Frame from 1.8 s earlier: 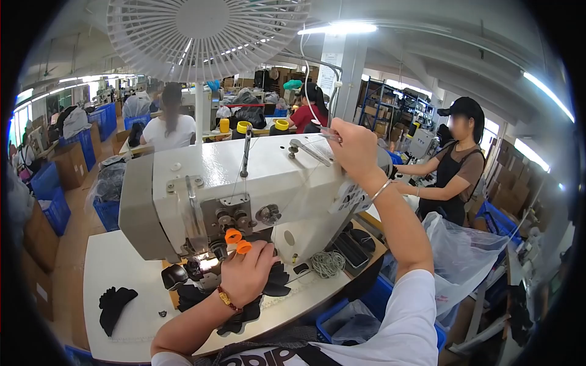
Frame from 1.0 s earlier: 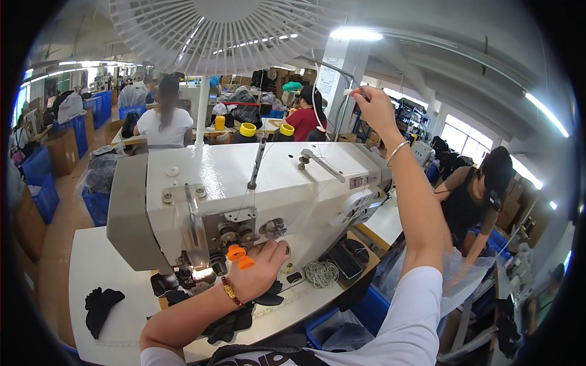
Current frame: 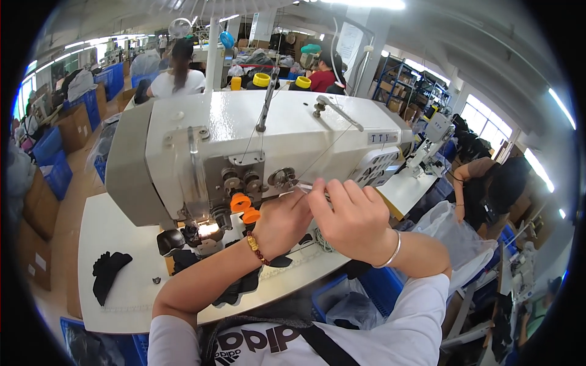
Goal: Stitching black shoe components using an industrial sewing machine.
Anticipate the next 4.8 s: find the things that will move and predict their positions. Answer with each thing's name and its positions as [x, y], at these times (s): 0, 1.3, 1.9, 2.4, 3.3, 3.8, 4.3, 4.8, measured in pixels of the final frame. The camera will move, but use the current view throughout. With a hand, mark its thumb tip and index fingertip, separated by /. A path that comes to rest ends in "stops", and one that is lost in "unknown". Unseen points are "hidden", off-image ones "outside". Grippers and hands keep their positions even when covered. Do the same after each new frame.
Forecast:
metal thread snips: [309, 188] [232, 282] [223, 271] [232, 274] [238, 253] [239, 259] [229, 262] [223, 256]
small metal bobbin case: [157, 280] [157, 280] [180, 276] [202, 271] [193, 261] hidden hidden hidden
left hand: [312, 209]/[311, 201] [193, 276]/[196, 277] [176, 279]/[175, 277] [202, 274]/[203, 268] [196, 266]/[195, 260] [185, 232]/[183, 230] [188, 236]/[190, 229] [183, 218]/[182, 214]
right hand: [328, 201]/[325, 186] [219, 281]/[220, 277] [205, 285]/[213, 283] [210, 278]/[217, 276] [220, 261]/[225, 261] [224, 263]/[229, 264] [216, 268]/[221, 266] [209, 253]/[209, 251]

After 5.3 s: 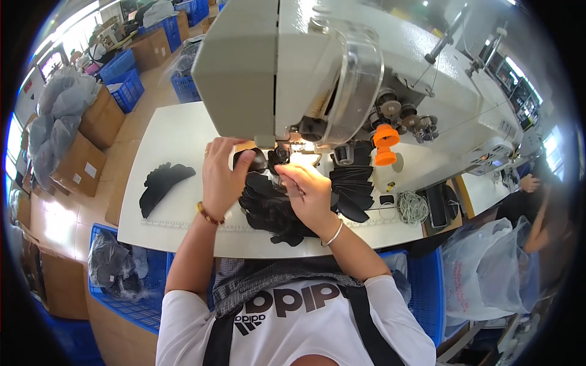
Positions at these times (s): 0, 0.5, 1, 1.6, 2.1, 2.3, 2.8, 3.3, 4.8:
metal thread snips: [299, 189] [316, 204] hidden hidden [380, 217] stops
curved metal bobbin cover: [253, 161] [282, 166] [282, 166] [282, 166] hidden hidden hidden hidden hidden
left hand: [249, 152]/[245, 146] [255, 166]/[263, 165] [337, 222]/[349, 227] [444, 268]/[457, 245] [491, 35]/[482, 21] [483, 27]/[470, 12] [477, 12]/[472, 10] [468, 7]/[460, 9] [467, 12]/[461, 10]
right hand: [283, 176]/[280, 169] [303, 194]/[299, 187] [376, 211]/[383, 203] [465, 203]/[469, 175] [509, 43]/[505, 38] [499, 33]/[492, 25] [490, 30]/[482, 26] [494, 30]/[486, 25] [484, 31]/[479, 24]

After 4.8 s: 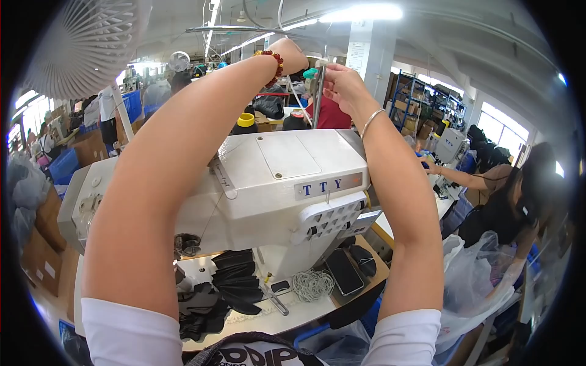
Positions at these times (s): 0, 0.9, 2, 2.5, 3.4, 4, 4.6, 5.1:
left hand: [302, 66]/[297, 66] [320, 60]/[318, 62] [316, 56]/[322, 65] [320, 57]/[320, 61] [322, 55]/[320, 62] [314, 56]/[320, 61] stops
right hand: [324, 74]/[316, 71] [333, 73]/[329, 67] [330, 64]/[326, 67] [323, 63]/[325, 68] [318, 66]/[321, 79] [319, 59]/[327, 72] [319, 63]/[326, 79] [319, 61]/[326, 77]

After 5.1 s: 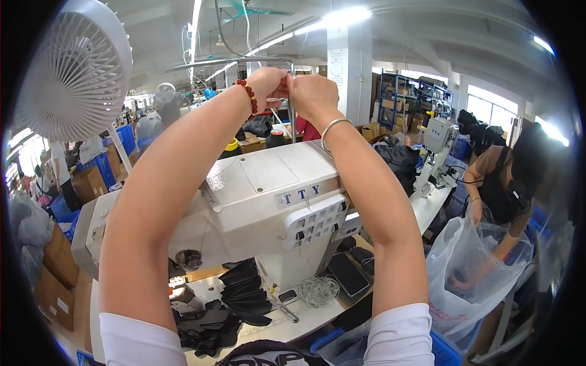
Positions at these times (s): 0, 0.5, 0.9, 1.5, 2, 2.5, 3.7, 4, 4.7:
black shoe fabric piece: hidden hidden hidden [239, 321] [250, 315] [238, 308] hidden hidden hidden
left hand: [286, 71]/[292, 81] [288, 71]/[295, 84] [305, 83]/[281, 94] [176, 350]/[180, 347] [172, 324]/[173, 319] [175, 324]/[177, 317] [167, 309]/[167, 303] stops
right hand: [289, 78]/[299, 93] [290, 76]/[299, 91] [304, 69]/[309, 86] [278, 340]/[286, 334] [259, 322]/[260, 308] [254, 308]/[252, 305] [201, 303]/[195, 295] [204, 309]/[197, 300] [215, 301]/[210, 291]

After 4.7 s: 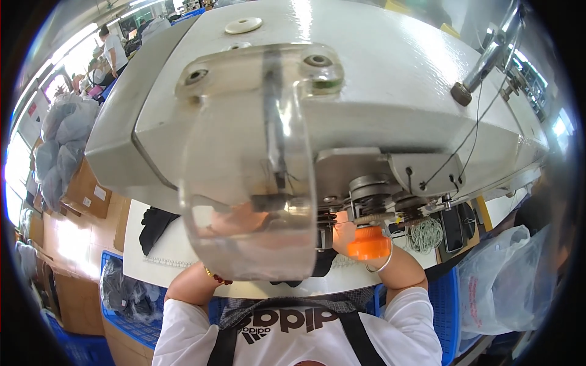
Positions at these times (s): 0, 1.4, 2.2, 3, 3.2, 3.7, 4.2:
metal thread snips: hidden hidden hidden [390, 245] [388, 243] [324, 215] hidden
left hand: [264, 227]/[264, 223] [281, 230]/[280, 222] [271, 228]/[270, 222] [278, 226]/[277, 218] [278, 224]/[277, 218] [277, 229]/[277, 222] [264, 229]/[267, 219]
right hand: [326, 220]/[324, 206] [337, 212]/[331, 204] [321, 227]/[322, 202] [390, 215]/[390, 223] [390, 213]/[389, 221] [337, 218]/[340, 212] [316, 220]/[310, 209]

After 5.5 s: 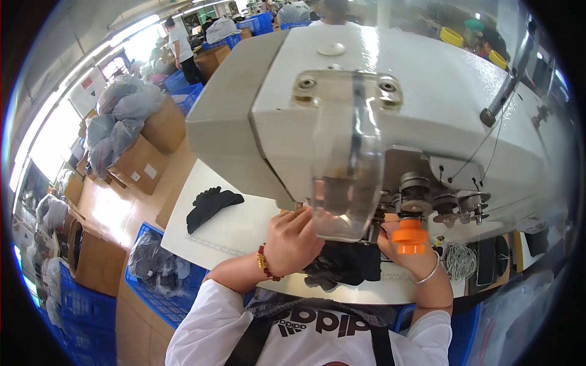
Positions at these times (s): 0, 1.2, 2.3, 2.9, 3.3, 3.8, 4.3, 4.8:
left hand: [316, 229]/[329, 217] [327, 232]/[332, 231] [336, 233]/[335, 227] [328, 242]/[327, 231] [310, 218]/[312, 208] [325, 236]/[329, 229] [326, 236]/[327, 232] [322, 236]/[316, 237]
right hand: [372, 235]/[367, 224] [367, 228]/[356, 217] [369, 232]/[379, 203] [372, 232]/[366, 219] [375, 220]/[353, 204] [365, 235]/[359, 222] [363, 237]/[361, 224] [364, 249]/[357, 235]

